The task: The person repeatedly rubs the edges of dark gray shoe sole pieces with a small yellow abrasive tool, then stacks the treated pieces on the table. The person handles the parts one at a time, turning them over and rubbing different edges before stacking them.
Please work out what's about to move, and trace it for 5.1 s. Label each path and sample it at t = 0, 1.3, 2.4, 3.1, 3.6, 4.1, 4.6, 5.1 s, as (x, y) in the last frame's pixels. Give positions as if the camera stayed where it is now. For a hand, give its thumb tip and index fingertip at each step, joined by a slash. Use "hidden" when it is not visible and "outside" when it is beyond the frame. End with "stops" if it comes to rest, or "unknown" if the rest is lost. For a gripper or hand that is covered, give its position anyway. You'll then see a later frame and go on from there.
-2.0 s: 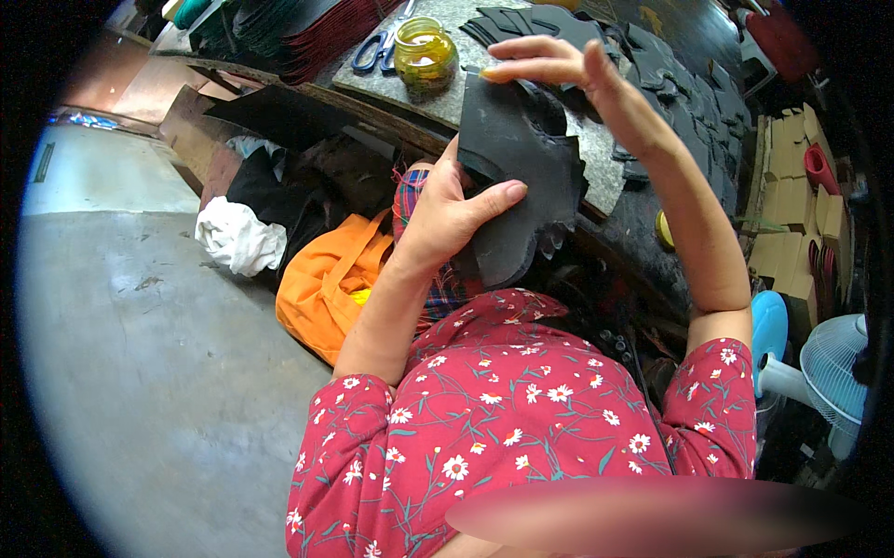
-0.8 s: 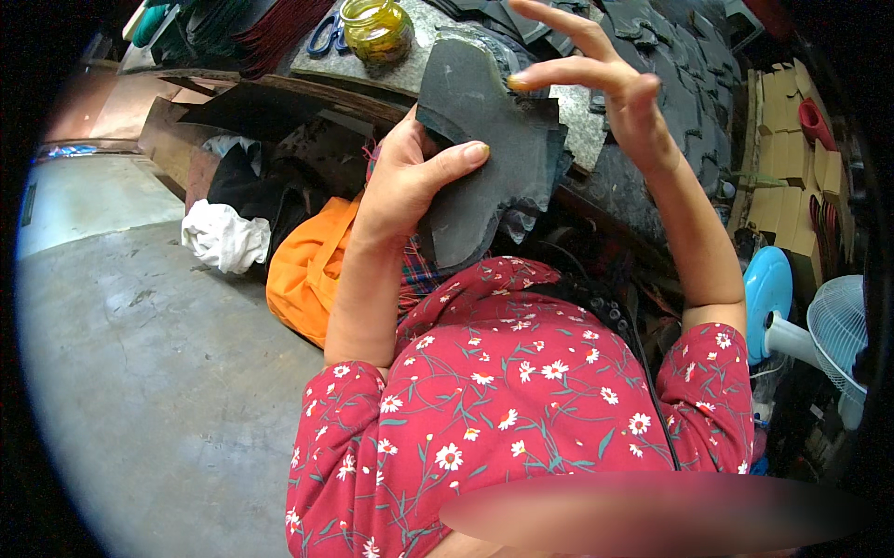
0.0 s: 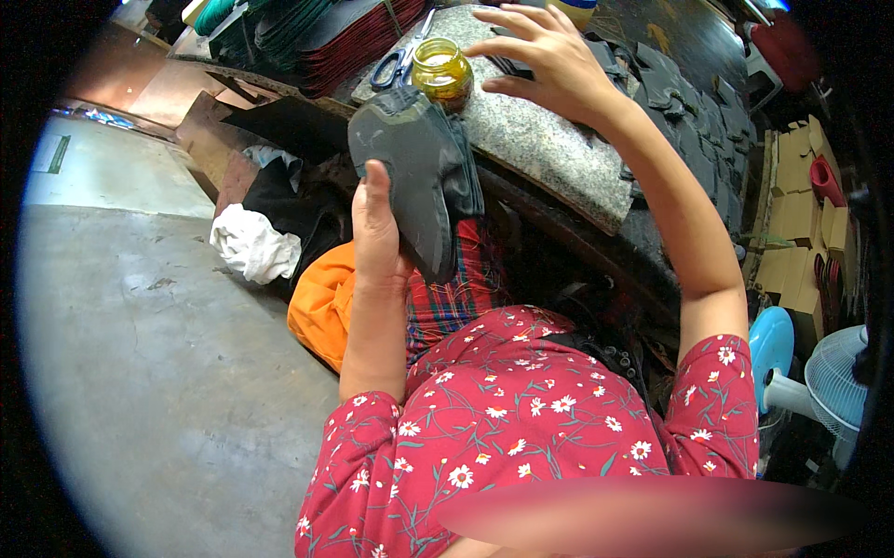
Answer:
stack of dark gray shoe pieces: (416, 174) (478, 155) (469, 144) (479, 139) (547, 173) (539, 178) (483, 169) (461, 174)
dark gray shoe piece: (408, 170) (468, 135) (458, 124) (471, 120) (551, 144) (633, 77) (643, 63) hidden
dark gray shoe piece: hidden hidden hidden hidden hidden (533, 175) (477, 168) (456, 174)
left hand: (376, 162)/(409, 141) (495, 160)/(467, 121) (474, 138)/(451, 108) (502, 148)/(474, 114) (566, 210)/(541, 150) (539, 197)/(522, 152) (481, 185)/(461, 147) (456, 188)/(439, 152)
right hand: (488, 76)/(478, 51) (611, 168)/(515, 133) (614, 260)/(542, 161) (590, 231)/(539, 157) (572, 150)/(581, 73) (666, 65)/(673, 37) (635, 36)/(643, 11) (449, 91)/(446, 68)

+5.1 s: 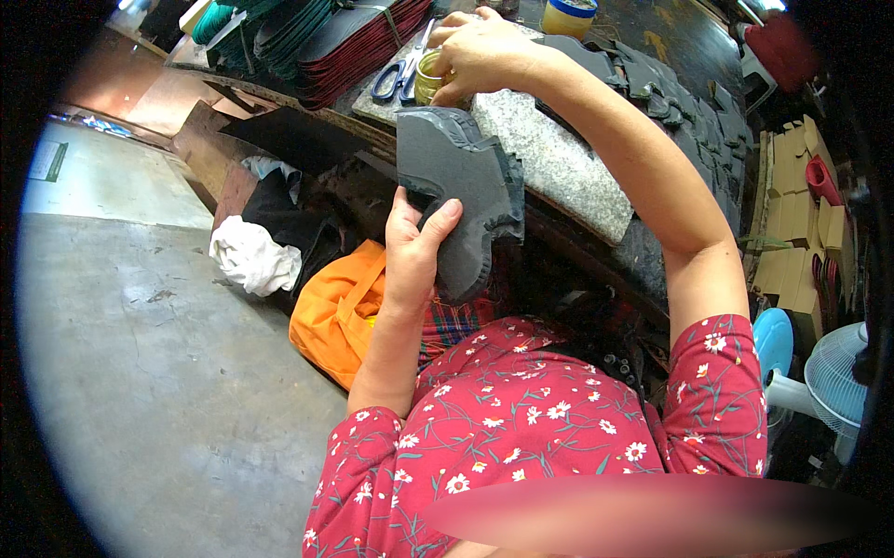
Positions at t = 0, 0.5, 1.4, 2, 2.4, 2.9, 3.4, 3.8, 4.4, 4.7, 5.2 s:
stack of dark gray shoe pieces: (461, 188) (475, 180) (544, 228) (514, 214) (461, 199) (411, 181) (443, 160) (477, 163) (474, 152) (476, 149) (458, 144)
dark gray shoe piece: (455, 188) (470, 178) (539, 225) (509, 212) (455, 199) (404, 182) (436, 147) (469, 149) (466, 135) (467, 132) (451, 130)
left hand: (456, 202)/(438, 166) (477, 194)/(453, 155) (551, 227)/(546, 177) (517, 198)/(515, 174) (439, 167)/(457, 160) (421, 212)/(405, 164) (466, 172)/(457, 148) (498, 167)/(490, 151) (497, 153)/(495, 147) (495, 149)/(495, 141) (475, 133)/(475, 127)
right hand: (447, 103)/(444, 79) (518, 75)/(506, 45) (601, 137)/(528, 120) (634, 223)/(564, 170) (592, 166)/(544, 144) (465, 87)/(447, 67) (527, 201)/(496, 126) (569, 209)/(518, 131) (564, 230)/(538, 151) (598, 228)/(537, 161) (555, 276)/(539, 195)

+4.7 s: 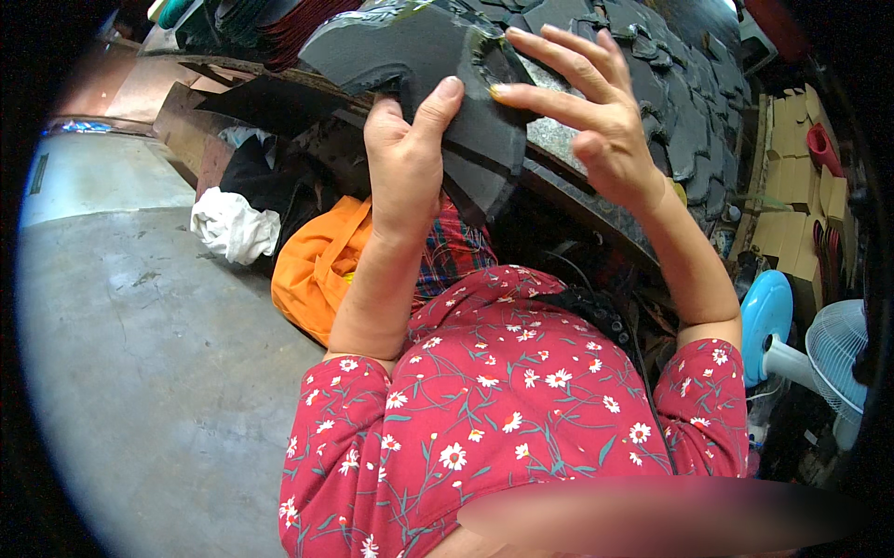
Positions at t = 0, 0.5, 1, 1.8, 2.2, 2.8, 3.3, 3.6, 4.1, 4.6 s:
stack of dark gray shoe pieces: (430, 84) (413, 82) (420, 78) (505, 100) (506, 132) (427, 131) (377, 141) (382, 138) (382, 157) (417, 158)
dark gray shoe piece: (419, 67) (404, 68) (413, 66) (521, 89) (646, 18) (695, 48) (708, 49) hidden hidden hidden
dark gray shoe piece: hidden hidden hidden hidden (501, 129) (421, 129) (371, 141) (378, 138) (377, 157) (413, 159)
left hand: (450, 81)/(453, 75) (429, 67)/(432, 63) (454, 79)/(453, 80) (534, 143)/(514, 105) (513, 150)/(500, 114) (429, 148)/(404, 109) (385, 161)/(356, 125) (353, 143)/(355, 120) (351, 150)/(354, 127) (405, 142)/(395, 112)
right hand: (569, 157)/(500, 92) (524, 217)/(504, 129) (521, 228)/(515, 155) (573, 153)/(553, 51) (711, 47)/(712, 3) (687, 49)/(707, 40) (715, 65)/(735, 36) outside (397, 59)/(399, 25) (469, 61)/(458, 35)

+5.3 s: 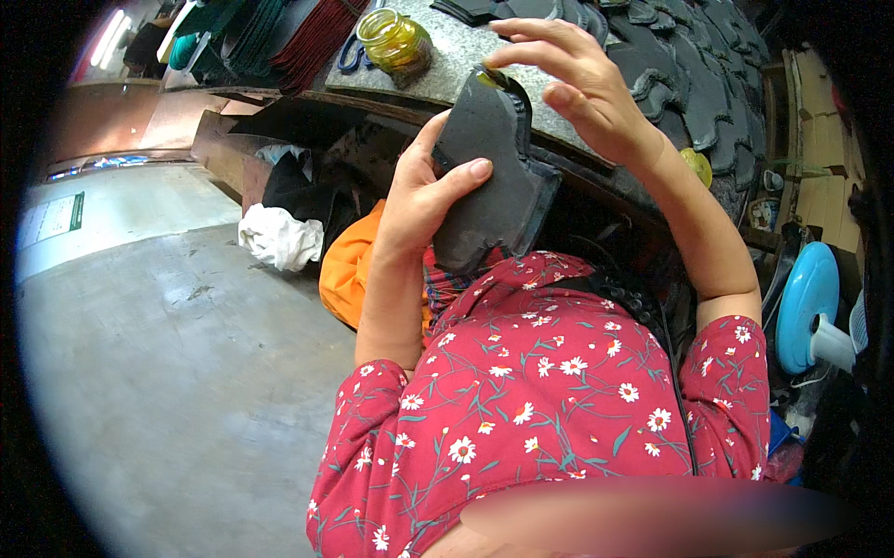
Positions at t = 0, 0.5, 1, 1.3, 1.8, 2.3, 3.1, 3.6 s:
stack of dark gray shoe pieces: (492, 170) (455, 154) (449, 155) (431, 149) (438, 147) (433, 159) (352, 162) (360, 126)
dark gray shoe piece: (487, 170) (450, 154) (445, 155) (425, 149) (432, 148) (429, 160) (340, 162) (350, 125)
left hand: (489, 161)/(476, 112) (436, 134)/(425, 94) (430, 126)/(425, 97) (406, 120)/(406, 94) (418, 125)/(415, 99) (415, 139)/(416, 106) (294, 168)/(324, 128) (363, 129)/(373, 108)
right hand: (545, 102)/(490, 56) (547, 126)/(461, 102) (527, 162)/(487, 102) (525, 168)/(483, 109) (544, 142)/(477, 96) (498, 146)/(441, 111) (387, 48)/(393, 27) (458, 0)/(457, 8)

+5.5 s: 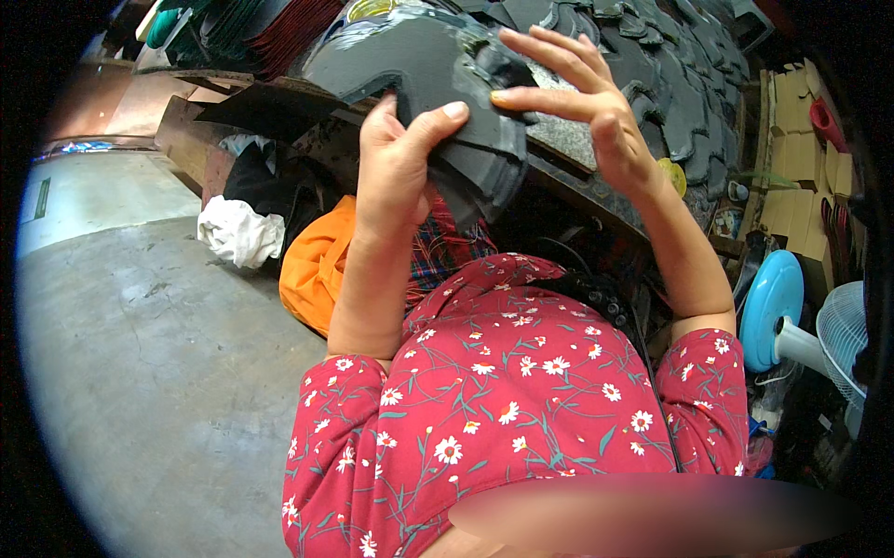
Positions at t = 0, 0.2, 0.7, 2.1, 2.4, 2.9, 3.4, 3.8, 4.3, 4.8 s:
stack of dark gray shoe pieces: (433, 95) (423, 87) (423, 74) (422, 102) (417, 105) (399, 114) (395, 128) (398, 135) (520, 125) (544, 168)
dark gray shoe piece: (416, 75) (405, 73) (409, 66) (686, 1) (702, 33) hidden hidden hidden hidden hidden
left hand: (463, 109)/(458, 81) (455, 97)/(444, 74) (468, 94)/(454, 71) (426, 123)/(413, 94) (426, 129)/(409, 99) (406, 134)/(393, 110) (371, 139)/(384, 128) (367, 132)/(364, 110) (519, 128)/(513, 108) (552, 183)/(548, 137)
right hand: (590, 139)/(498, 95) (564, 166)/(505, 95) (540, 168)/(508, 79) (722, 27)/(719, 6) (722, 6)/outside outside (399, 48)/(398, 21) (407, 14)/outside (591, 80)/(556, 19) (641, 114)/(559, 72)

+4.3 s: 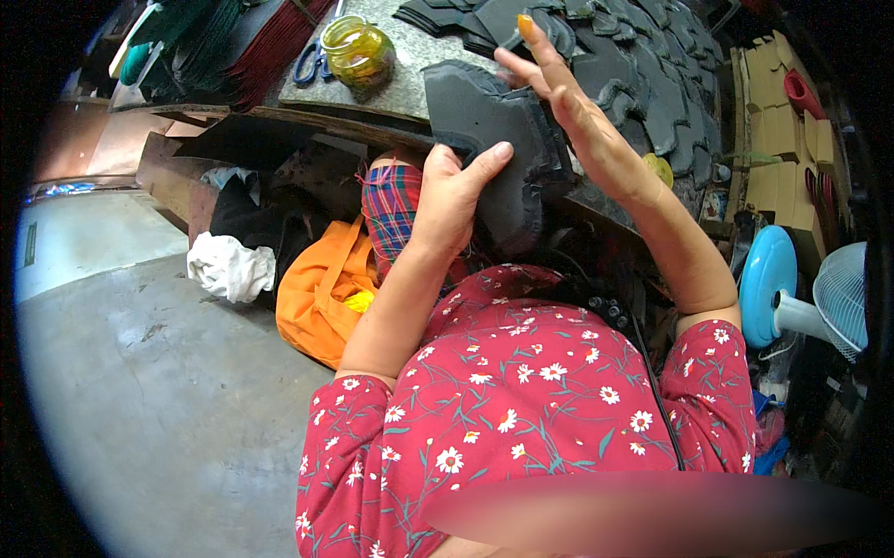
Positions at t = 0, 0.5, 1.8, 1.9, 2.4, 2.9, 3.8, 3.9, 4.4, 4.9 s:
stack of dark gray shoe pieces: (500, 139) (529, 182) (517, 165) (526, 163) (527, 155) (505, 144) (446, 141) (439, 144) (452, 157) (458, 140)
left hand: (500, 144)/(492, 121) (538, 198)/(529, 149) (511, 151)/(506, 127) (516, 153)/(514, 128) (530, 155)/(534, 152) (507, 136)/(516, 130) (457, 135)/(463, 126) (445, 147)/(450, 135) (449, 169)/(453, 157) (470, 146)/(470, 128)
right hand: (571, 94)/(528, 26) (624, 124)/(536, 82) (706, 189)/(584, 138) (707, 194)/(587, 132) (608, 227)/(574, 129) (608, 221)/(543, 137) (553, 204)/(501, 152) (520, 133)/(488, 103) (322, 31)/(340, 19) (603, 71)/(505, 104)

